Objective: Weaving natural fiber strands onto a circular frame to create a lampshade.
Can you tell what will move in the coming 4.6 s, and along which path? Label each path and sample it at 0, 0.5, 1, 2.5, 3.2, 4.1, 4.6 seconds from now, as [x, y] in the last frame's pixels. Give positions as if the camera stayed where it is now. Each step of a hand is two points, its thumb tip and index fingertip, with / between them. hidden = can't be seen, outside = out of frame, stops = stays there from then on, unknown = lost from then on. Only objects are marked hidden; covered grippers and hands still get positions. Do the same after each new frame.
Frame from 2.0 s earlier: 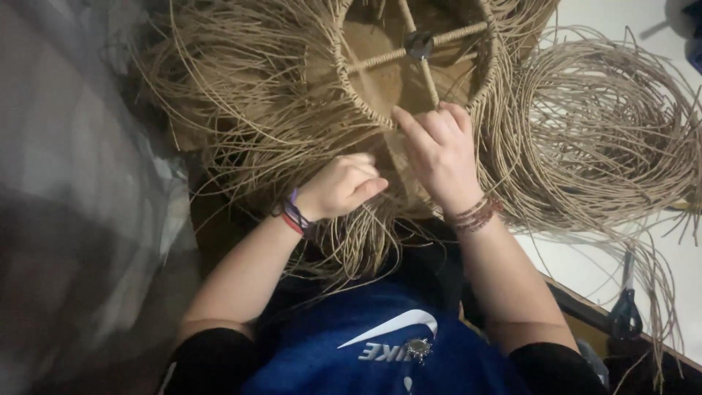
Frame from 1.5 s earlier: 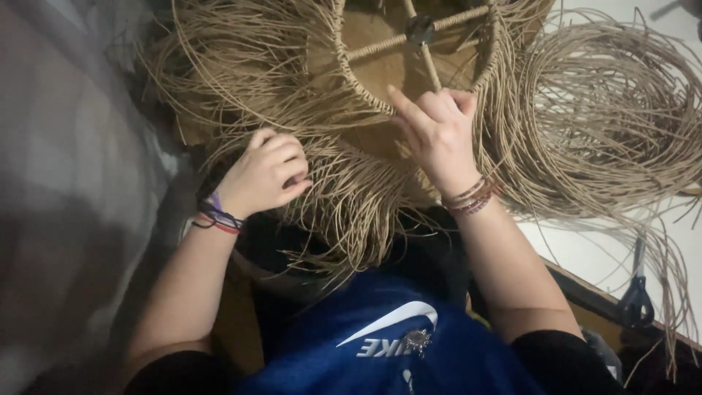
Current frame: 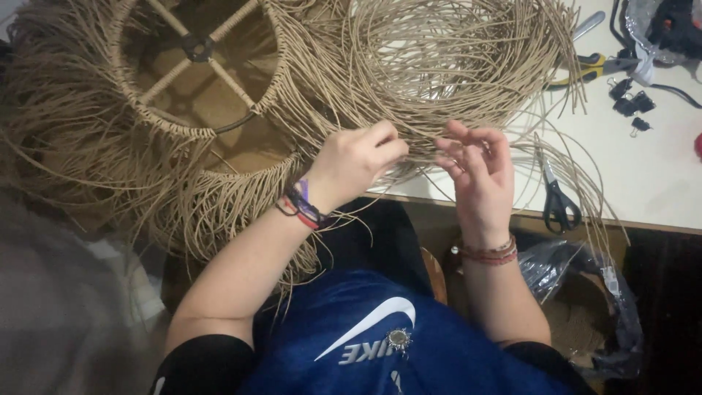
tan fiber strand: [422, 154] [352, 179] [377, 207] [317, 228] [293, 199] [282, 224] [326, 244]
left hand: [402, 153]/[399, 149] [356, 134]/[351, 98] [353, 165]/[375, 159] [252, 155]/[279, 165] [254, 198]/[262, 186] [252, 195]/[264, 179] [322, 258]/[321, 213]
right hand: [471, 146]/[471, 130] [424, 192]/[411, 169] [406, 235]/[392, 242] [365, 248]/[370, 262] [311, 203]/[310, 217] [301, 237]/[298, 239] [326, 248]/[338, 254]

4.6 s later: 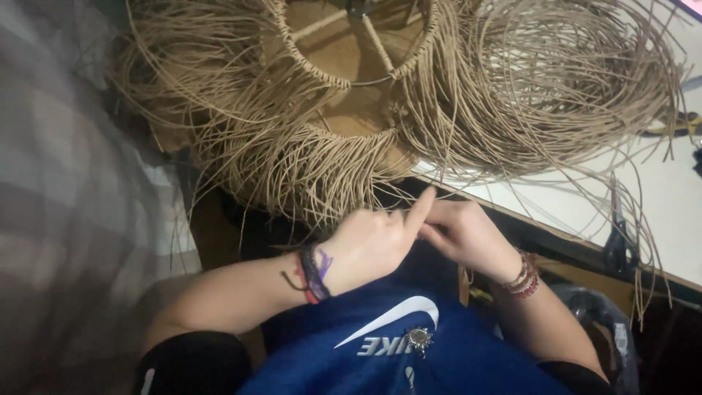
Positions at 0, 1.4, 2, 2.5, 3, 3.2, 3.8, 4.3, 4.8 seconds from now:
tan fiber strand: [417, 219] [378, 163] [377, 168] [376, 93] [398, 96] [381, 100] [374, 102] [369, 143] [364, 115]
left hand: [410, 232]/[429, 188] [315, 147]/[327, 144] [306, 163]/[322, 159] [368, 142]/[365, 117] [375, 150]/[373, 153] [383, 147]/[384, 149] [330, 63]/[344, 42] [346, 169]/[316, 166] [347, 134]/[363, 119]
right hand: [413, 224]/[420, 233] [441, 185]/[443, 185] [457, 197]/[461, 198] [384, 65]/[376, 52] [406, 120]/[401, 97] [394, 135]/[385, 123] [384, 131]/[380, 128] [386, 127]/[382, 131] [369, 128]/[363, 124]

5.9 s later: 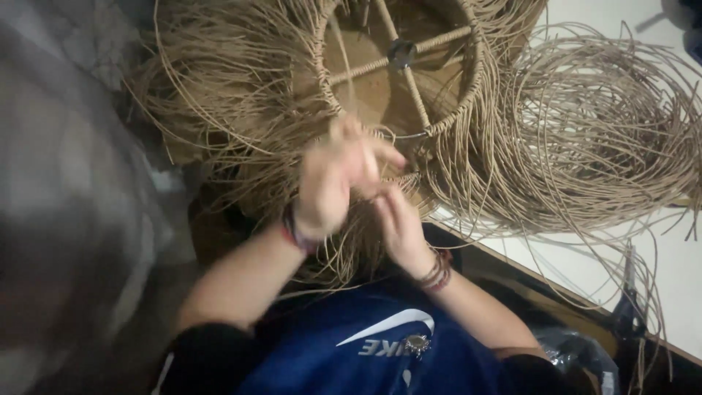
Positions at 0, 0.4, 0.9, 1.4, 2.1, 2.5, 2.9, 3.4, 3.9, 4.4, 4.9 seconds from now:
tan fiber strand: [360, 137] [374, 158] [290, 243] hidden hidden hidden hidden hidden hidden hidden hidden
tan fiber strand: hidden hidden hidden hidden hidden [569, 209] [488, 251] [520, 252] [516, 228] [516, 249] [467, 256]
left hand: [346, 154]/[376, 188] [368, 178]/[349, 207] [318, 213]/[301, 203] [475, 250]/[476, 244] [555, 186]/[548, 188] [566, 211]/[575, 202] [523, 195]/[515, 150] [536, 250]/[545, 267] [501, 250]/[499, 262] [509, 250]/[529, 224] [441, 195]/[462, 209]
right hand: [380, 200]/[371, 196] [398, 148]/[391, 129] [382, 138]/[377, 117] [483, 245]/[481, 239] [539, 274]/[534, 269] [607, 283]/[601, 240] [589, 261]/[552, 281] [490, 290]/[485, 310] [485, 238]/[542, 197] [527, 255]/[502, 259] [494, 293]/[497, 307]

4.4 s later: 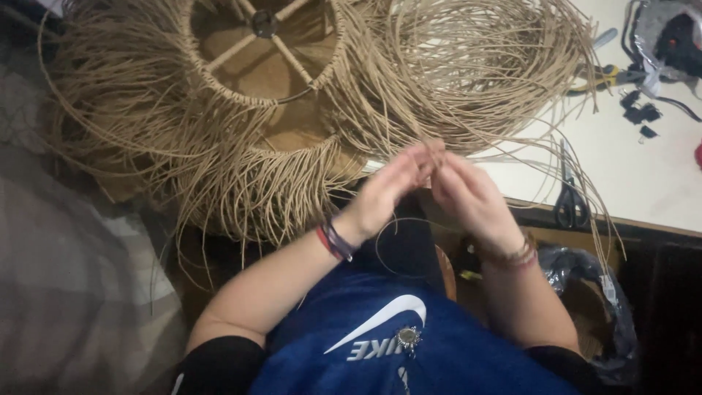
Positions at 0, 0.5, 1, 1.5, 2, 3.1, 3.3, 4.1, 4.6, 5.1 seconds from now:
tan fiber strand: [428, 165] [381, 182] [334, 180] [339, 178] [358, 213] [333, 188] [329, 182] [339, 122] [313, 118] [321, 110]
left hand: [417, 165]/[430, 138] [324, 128]/[350, 136] [328, 164]/[348, 172] [347, 176]/[357, 193] [342, 217]/[357, 177] [253, 183]/[267, 177] [246, 180]/[268, 170] [313, 199]/[316, 184] [315, 129]/[302, 132] [311, 98]/[312, 103]
right hand: [439, 166]/[423, 180] [425, 212]/[435, 226] [353, 197]/[348, 211] [352, 201]/[355, 219] [360, 213]/[369, 221] [397, 199]/[397, 207] [396, 187]/[402, 190] [356, 128]/[350, 118] [315, 88]/[294, 51] [325, 129]/[333, 127]

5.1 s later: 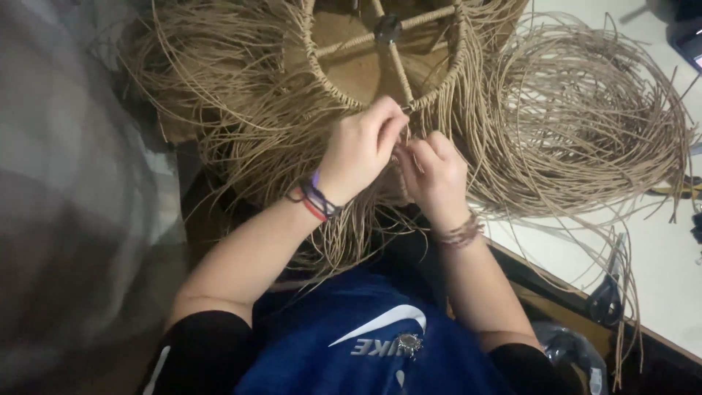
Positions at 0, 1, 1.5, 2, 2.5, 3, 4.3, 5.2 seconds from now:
tan fiber strand: [405, 132] [362, 153] [371, 130] [374, 121] [371, 117] [367, 130] hidden hidden
tan fiber strand: hidden hidden hidden hidden hidden hidden [610, 254] [451, 240]
left hand: [404, 119]/[401, 123] [299, 98]/[257, 122] [351, 132]/[365, 153] [348, 9]/[343, 51] outside/[328, 42] [380, 177]/[363, 175] [498, 210]/[523, 202] [463, 201]/[483, 216]
right hand: [398, 148]/[407, 149] [396, 150]/[388, 155] [380, 151]/[375, 144] [385, 153]/[380, 165] [378, 154]/[373, 166] [351, 202]/[350, 203] [562, 210]/[561, 204] [448, 289]/[445, 286]

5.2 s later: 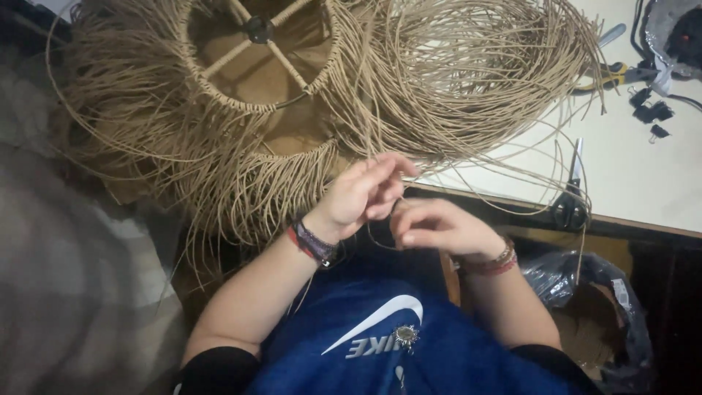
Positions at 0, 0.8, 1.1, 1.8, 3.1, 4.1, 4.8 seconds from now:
tan fiber strand: [389, 197] [366, 184] [338, 197] [338, 185] [346, 225] [327, 200] [328, 199]
left hand: [390, 159]/[414, 165] [332, 158]/[364, 157] [268, 139]/[291, 147] [336, 187]/[352, 188] [329, 234]/[333, 221] [240, 200]/[255, 203] [255, 217]/[264, 222]
right hand: [399, 243]/[398, 242] [388, 205]/[389, 227] [396, 225]/[399, 242] [343, 202]/[340, 223] [352, 222]/[350, 225] [397, 209]/[397, 217] [391, 188]/[390, 187]

